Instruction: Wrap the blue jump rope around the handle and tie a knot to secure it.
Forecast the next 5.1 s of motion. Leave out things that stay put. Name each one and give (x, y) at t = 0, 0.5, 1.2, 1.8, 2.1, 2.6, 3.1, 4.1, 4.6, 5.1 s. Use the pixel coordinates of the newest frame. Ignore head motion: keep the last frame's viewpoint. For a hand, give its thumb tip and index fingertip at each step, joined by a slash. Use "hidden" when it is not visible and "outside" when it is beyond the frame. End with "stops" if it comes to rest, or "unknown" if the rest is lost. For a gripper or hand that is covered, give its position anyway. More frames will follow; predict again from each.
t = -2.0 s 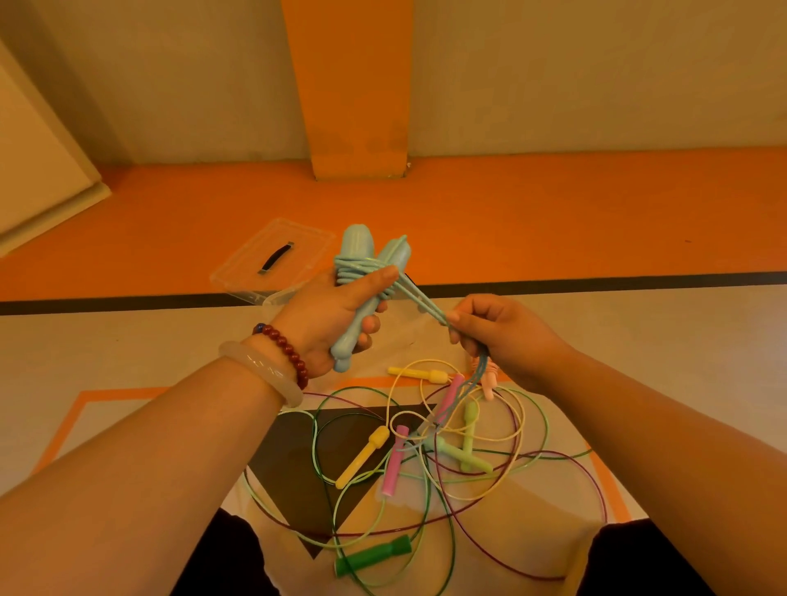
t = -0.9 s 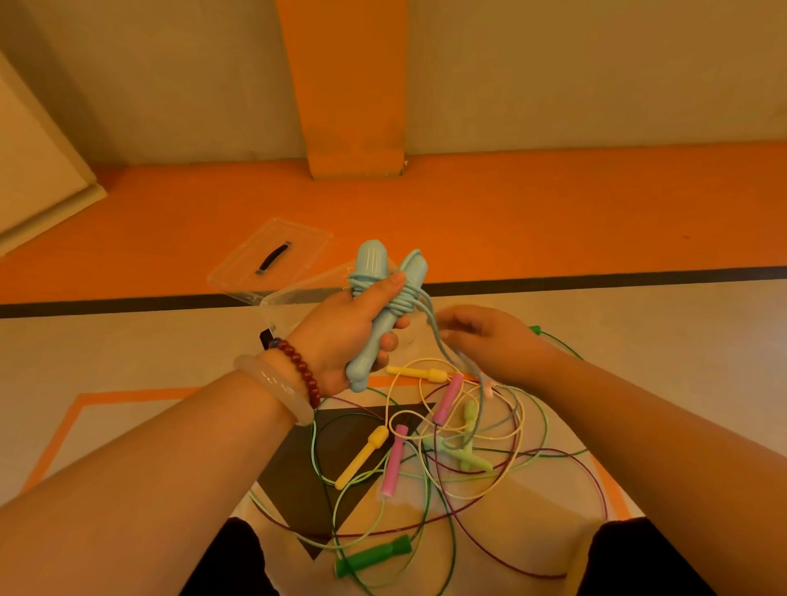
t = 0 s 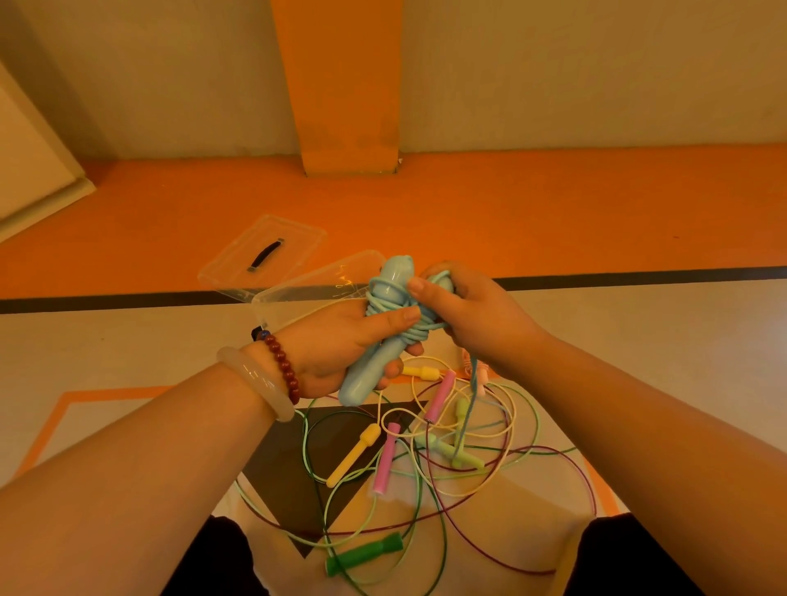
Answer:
light blue jump rope: (396, 305) (405, 301) (385, 257) (396, 278) (378, 270) (374, 267) (422, 344) (425, 369) (382, 300) (386, 286)
left hand: (427, 315)/(430, 325) (419, 330)/(423, 343) (382, 277)/(397, 286) (414, 301)/(411, 308) (374, 244)/(384, 298) (371, 250)/(374, 305) (419, 346)/(398, 389) (438, 382)/(395, 400) (393, 322)/(386, 339) (373, 257)/(391, 307)
right hand: (406, 279)/(409, 290) (420, 274)/(421, 271) (416, 272)/(410, 297) (423, 290)/(413, 325) (424, 310)/(417, 346) (457, 295)/(466, 340) (478, 287)/(497, 334) (370, 298)/(434, 326) (390, 316)/(402, 328) (403, 326)/(405, 331)

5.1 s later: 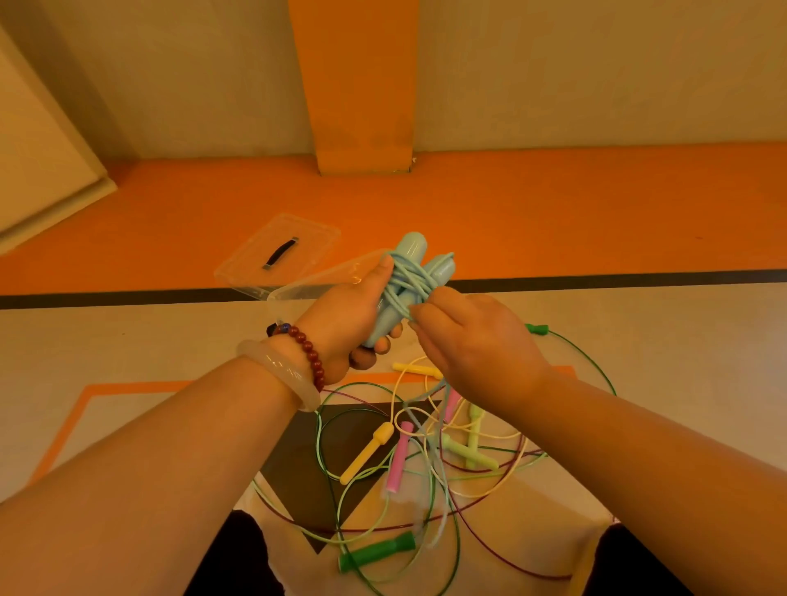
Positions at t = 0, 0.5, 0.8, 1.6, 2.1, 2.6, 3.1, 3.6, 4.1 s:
light blue jump rope: (406, 283) (397, 272) (420, 284) (415, 287) (417, 286) (422, 277) (392, 253) (412, 273) (464, 410)
left hand: (393, 253)/(410, 304) (380, 252)/(405, 292) (408, 265)/(429, 317) (401, 259)/(426, 305) (400, 257)/(429, 308) (400, 248)/(429, 291) (361, 224)/(401, 265) (383, 234)/(425, 282) (488, 364)/(448, 421)
right hand: (422, 323)/(424, 329) (432, 322)/(421, 288) (414, 291)/(415, 253) (420, 291)/(421, 274) (421, 292)/(421, 271) (422, 287)/(444, 245) (440, 285)/(438, 321) (503, 273)/(517, 319) (487, 268)/(526, 310)

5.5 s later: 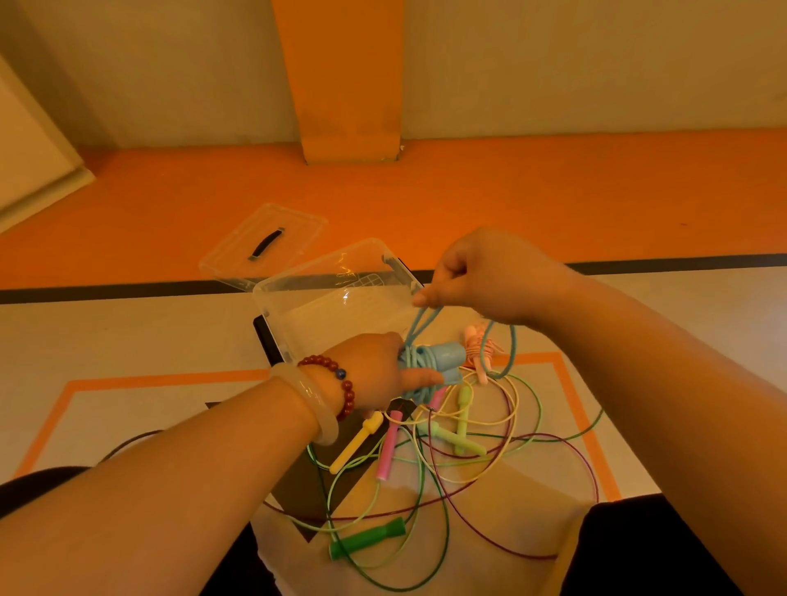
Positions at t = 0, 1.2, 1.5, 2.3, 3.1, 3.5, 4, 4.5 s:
light blue jump rope: (423, 362) (374, 274) (374, 262) (370, 244) (375, 274) (426, 387) (410, 328) (394, 265)
left hand: (440, 374)/(399, 367) (384, 302)/(398, 289) (387, 287)/(401, 279) (351, 209)/(394, 253) (370, 228)/(385, 320) (462, 371)/(428, 415) (434, 338)/(401, 366) (390, 235)/(413, 275)
right hand: (407, 299)/(443, 304) (415, 276)/(414, 274) (405, 282)/(403, 287) (443, 277)/(443, 301) (476, 275)/(484, 297) (460, 270)/(508, 300) (400, 290)/(442, 303) (433, 263)/(425, 258)

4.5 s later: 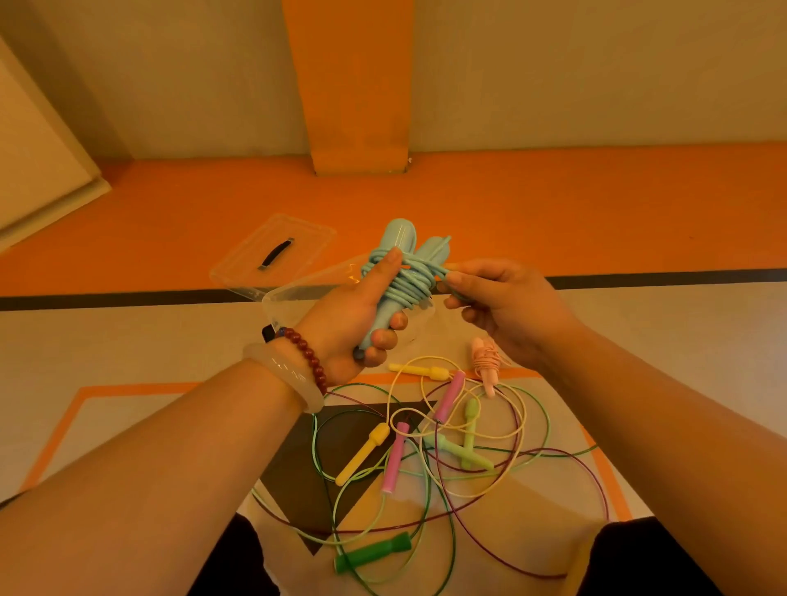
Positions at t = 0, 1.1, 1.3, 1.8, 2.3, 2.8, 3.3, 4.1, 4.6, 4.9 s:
light blue jump rope: (406, 280) (425, 306) (412, 289) (430, 301) (410, 296) (412, 286) (408, 285) (406, 309) (407, 301) (409, 292)
left hand: (402, 252)/(425, 290) (424, 260)/(432, 266) (422, 284)/(403, 257) (426, 295)/(449, 306) (398, 287)/(410, 269) (410, 281)/(406, 258) (408, 279)/(405, 259) (427, 296)/(419, 268) (420, 294)/(426, 273) (409, 284)/(422, 273)
right hand: (444, 278)/(436, 274) (435, 270)/(457, 281) (433, 266)/(437, 280) (434, 263)/(443, 247) (419, 291)/(420, 277) (426, 282)/(420, 282) (421, 280)/(415, 291) (422, 299)/(409, 308) (419, 307)/(419, 302) (421, 300)/(427, 282)

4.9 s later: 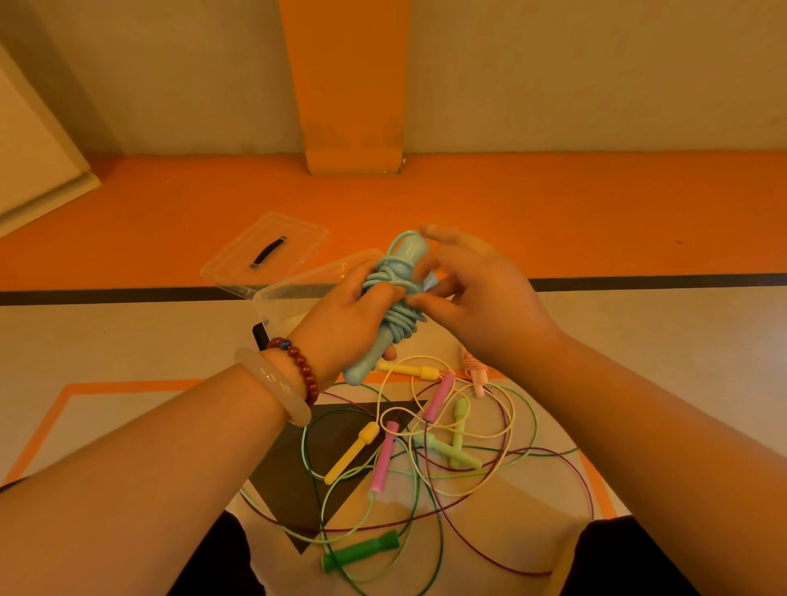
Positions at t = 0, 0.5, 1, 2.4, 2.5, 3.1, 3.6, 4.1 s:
light blue jump rope: (397, 290) (392, 293) (396, 313) (413, 303) (415, 303) (419, 300) (422, 302) (429, 306)
left hand: (397, 283)/(410, 271) (390, 270)/(397, 260) (402, 278)/(408, 285) (440, 321)/(441, 275) (440, 322)/(442, 271) (446, 319)/(457, 249) (435, 318)/(445, 260) (438, 322)/(451, 265)
right hand: (408, 298)/(414, 280) (406, 291)/(401, 282) (398, 291)/(405, 303) (450, 276)/(472, 284) (462, 271)/(502, 273) (470, 245)/(484, 249) (467, 241)/(476, 253) (471, 227)/(464, 257)

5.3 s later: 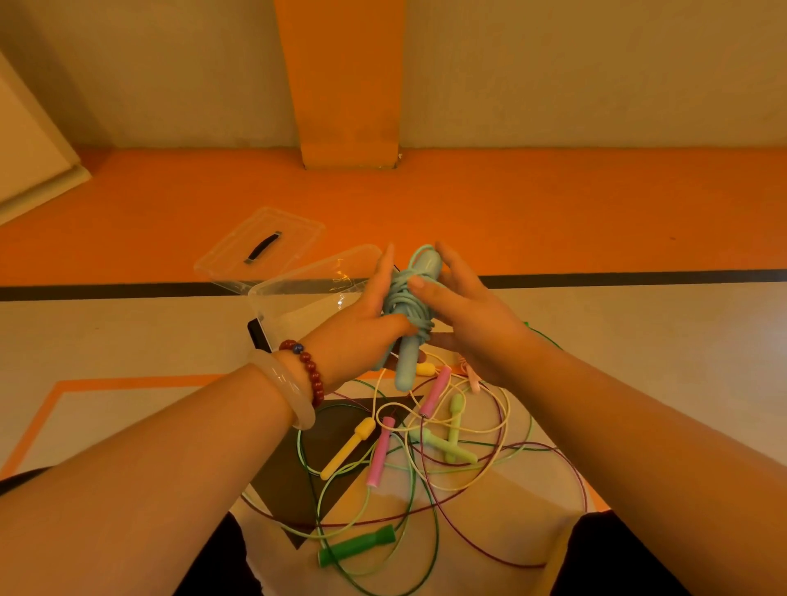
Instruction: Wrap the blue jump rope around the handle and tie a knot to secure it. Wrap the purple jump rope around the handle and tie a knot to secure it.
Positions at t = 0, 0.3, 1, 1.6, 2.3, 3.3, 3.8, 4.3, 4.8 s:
light blue jump rope: (411, 306) (424, 318) (451, 379) (487, 378) (501, 387) stops
purple jump rope with pink handles: (434, 392) (434, 392) (434, 392) (434, 392) (434, 392) (413, 378) (511, 374) (405, 392) (486, 381)
left hand: (423, 321)/(403, 232) (417, 328)/(404, 251) (405, 390)/(411, 356) (394, 398)/(399, 365) (390, 409)/(401, 373) (413, 373)/(404, 350) (360, 288)/(380, 300) (388, 305)/(393, 331) (400, 292)/(412, 306)
right hand: (410, 281)/(433, 241) (415, 297)/(450, 249) (455, 398)/(445, 354) (487, 388)/(483, 355) (430, 435)/(411, 404) (407, 348)/(396, 348) (444, 307)/(444, 273) (427, 278)/(427, 296) (401, 305)/(417, 247)

